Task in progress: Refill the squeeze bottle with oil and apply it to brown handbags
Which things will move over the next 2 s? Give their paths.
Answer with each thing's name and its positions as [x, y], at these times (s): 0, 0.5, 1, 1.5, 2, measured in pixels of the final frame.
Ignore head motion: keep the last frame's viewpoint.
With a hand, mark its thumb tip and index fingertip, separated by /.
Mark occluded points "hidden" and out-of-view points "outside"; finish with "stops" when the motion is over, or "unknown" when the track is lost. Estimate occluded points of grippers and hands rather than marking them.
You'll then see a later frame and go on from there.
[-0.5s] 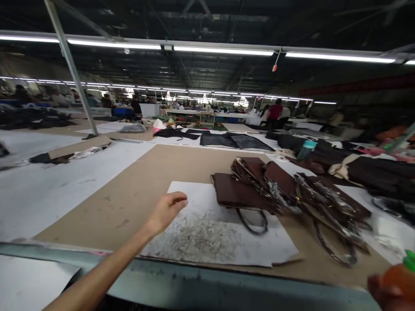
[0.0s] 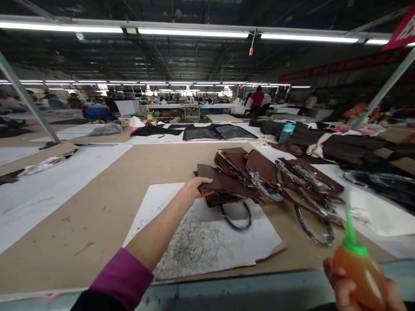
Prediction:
oil squeeze bottle with green nozzle: hidden [331, 253] [260, 187] [240, 183] [238, 191]
brown handbag with wrapped handles: [201, 184] [184, 171] [156, 247] [158, 250] [149, 256]

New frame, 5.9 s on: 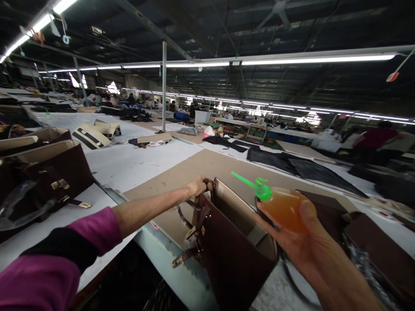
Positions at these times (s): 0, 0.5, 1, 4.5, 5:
oil squeeze bottle with green nozzle: [285, 208] [287, 208] [280, 203] [288, 294] [285, 306]
brown handbag with wrapped handles: [232, 246] [235, 242] [233, 242] hidden [199, 245]
left hand: [214, 185]/[214, 189] [221, 189]/[214, 184] [213, 198]/[210, 197] unknown
right hand: [303, 201]/[287, 194] [305, 196]/[288, 192] [295, 195]/[284, 188] [290, 302]/[290, 274] outside/[287, 282]

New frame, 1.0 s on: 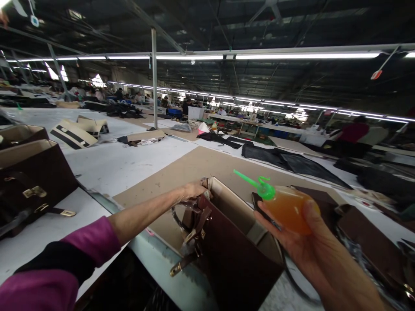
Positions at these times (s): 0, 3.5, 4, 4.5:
oil squeeze bottle with green nozzle: [289, 207] [297, 302] outside [283, 260]
brown handbag with wrapped handles: [235, 246] hidden [200, 255] hidden
right hand: [307, 199]/[291, 190] outside/[298, 279] outside/[293, 287] [286, 261]/[287, 249]

